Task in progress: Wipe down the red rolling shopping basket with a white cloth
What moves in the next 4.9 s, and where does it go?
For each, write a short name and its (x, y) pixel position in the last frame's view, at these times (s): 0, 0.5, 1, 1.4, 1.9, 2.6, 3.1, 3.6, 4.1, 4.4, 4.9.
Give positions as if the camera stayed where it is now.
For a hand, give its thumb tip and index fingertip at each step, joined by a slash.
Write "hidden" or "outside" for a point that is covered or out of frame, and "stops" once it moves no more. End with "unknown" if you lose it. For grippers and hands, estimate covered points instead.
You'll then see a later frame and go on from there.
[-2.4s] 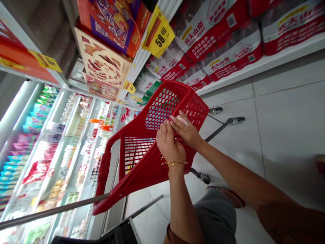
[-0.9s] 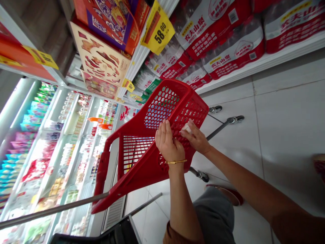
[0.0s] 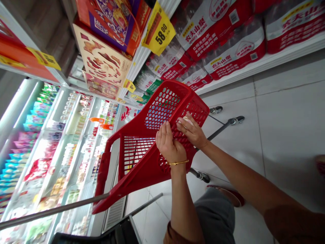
red rolling shopping basket: (155, 139) (155, 139) (154, 138) (152, 139) (150, 140) stops
white cloth: (187, 120) (195, 125) (186, 119) (180, 116) (185, 103) (172, 119) (179, 107) (177, 116) (174, 122) (179, 123) (192, 129)
left hand: (171, 140)/(168, 121) (170, 140)/(168, 122) (171, 139)/(169, 123) (170, 140)/(169, 123) (174, 133)/(169, 124) (167, 136)/(167, 128) (165, 137)/(165, 129) (161, 143)/(162, 135) (171, 135)/(167, 122) stops
right hand: (182, 130)/(178, 126) (191, 135)/(187, 130) (178, 132)/(175, 126) (174, 127)/(165, 123) (180, 111)/(171, 106) (168, 130)/(159, 125) (175, 115)/(169, 113) (174, 122)/(166, 119) (173, 129)/(164, 124) (175, 133)/(166, 128) (189, 137)/(180, 135)

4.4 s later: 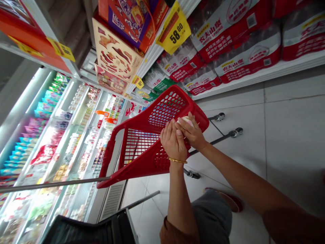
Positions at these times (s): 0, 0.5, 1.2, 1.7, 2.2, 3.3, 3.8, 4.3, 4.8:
white cloth: (186, 121) (198, 129) (199, 128) (192, 118) (199, 123) (193, 120) (203, 124) (202, 128) (193, 110)
right hand: (181, 131)/(173, 126) (194, 137)/(185, 133) (195, 135)/(186, 132) (183, 127)/(181, 120) (192, 130)/(189, 125) (183, 129)/(181, 121) (196, 131)/(193, 126) (204, 133)/(200, 125) (182, 123)/(180, 109)

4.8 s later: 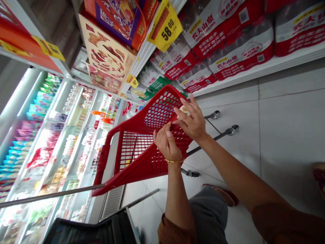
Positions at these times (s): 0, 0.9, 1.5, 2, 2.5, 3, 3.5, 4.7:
red rolling shopping basket: (150, 135) (148, 135) (148, 133) (147, 134) (145, 135) (145, 137) (142, 138) (146, 136)
white cloth: (185, 110) (198, 121) (178, 124) (181, 121) (179, 120) (176, 133) (171, 140) (187, 138)
left hand: (167, 133)/(171, 123) (162, 136)/(169, 127) (162, 139)/(169, 132) (162, 141)/(169, 133) (158, 145)/(166, 137) (151, 152)/(161, 145) (172, 150)/(164, 136) (173, 145)/(172, 135)
right hand: (175, 123)/(173, 109) (195, 127)/(192, 119) (173, 134)/(165, 131) (174, 131)/(167, 129) (177, 127)/(170, 127) (173, 133)/(168, 132) (168, 142)/(162, 138) (188, 145)/(183, 136)

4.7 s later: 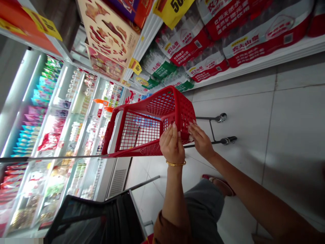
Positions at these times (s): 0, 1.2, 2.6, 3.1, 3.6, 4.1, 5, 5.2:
white cloth: (192, 129) (187, 119) (183, 129) (180, 116) (177, 113) (176, 120) (173, 134) (172, 129)
left hand: (178, 134)/(178, 124) (177, 128)/(178, 118) (177, 133)/(178, 126) (176, 135)/(178, 129) (174, 141)/(176, 135) (167, 148)/(168, 142) (179, 152)/(168, 131) (179, 151)/(169, 131)
right hand: (193, 136)/(188, 127) (185, 128)/(183, 118) (181, 132)/(176, 121) (178, 123)/(171, 117) (176, 118)/(169, 119) (172, 126)/(167, 128) (171, 135)/(164, 127) (173, 136)/(166, 130)

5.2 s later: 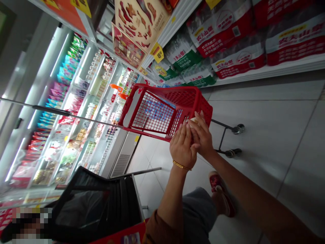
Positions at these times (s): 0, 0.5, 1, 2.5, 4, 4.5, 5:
red rolling shopping basket: (166, 113) (167, 113) (167, 114) (165, 116) (173, 107) (179, 101) (175, 101)
white cloth: (193, 121) (197, 108) (198, 109) (189, 109) (188, 131) (203, 121) (205, 126)
left hand: (199, 145)/(190, 124) (194, 138)/(190, 124) (186, 137)/(186, 127) (174, 142)/(179, 134) (179, 137)/(181, 124) (196, 128)/(196, 115) (194, 125)/(195, 113)
right hand: (193, 130)/(187, 121) (194, 113)/(189, 106) (197, 109)/(195, 100) (186, 109)/(180, 111) (182, 139)/(181, 130) (193, 129)/(188, 120) (203, 132)/(198, 123)

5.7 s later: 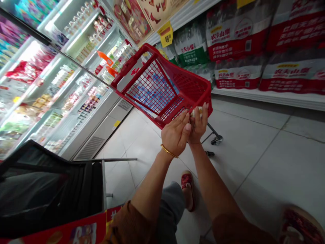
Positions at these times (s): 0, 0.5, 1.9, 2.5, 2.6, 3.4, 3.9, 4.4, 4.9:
red rolling shopping basket: (164, 88) (164, 88) (166, 91) (166, 94) (166, 94) (165, 93) (166, 94) stops
white cloth: (198, 113) (199, 122) (198, 122) (195, 128) (195, 128) (201, 109) (206, 106) (200, 123) (209, 122)
left hand: (189, 125)/(193, 114) (188, 125)/(191, 115) (186, 125)/(190, 115) (183, 131)/(186, 120) (184, 132)/(186, 121) (191, 126)/(191, 109) (191, 129)/(192, 111) (190, 129)/(192, 111) (187, 131)/(190, 114)
right hand: (192, 118)/(194, 103) (195, 125)/(199, 114) (202, 120)/(203, 108) (199, 126)/(200, 116) (198, 127)/(200, 117) (194, 116)/(197, 104) (196, 116)/(198, 105) (204, 122)/(206, 112) (205, 123)/(215, 114)

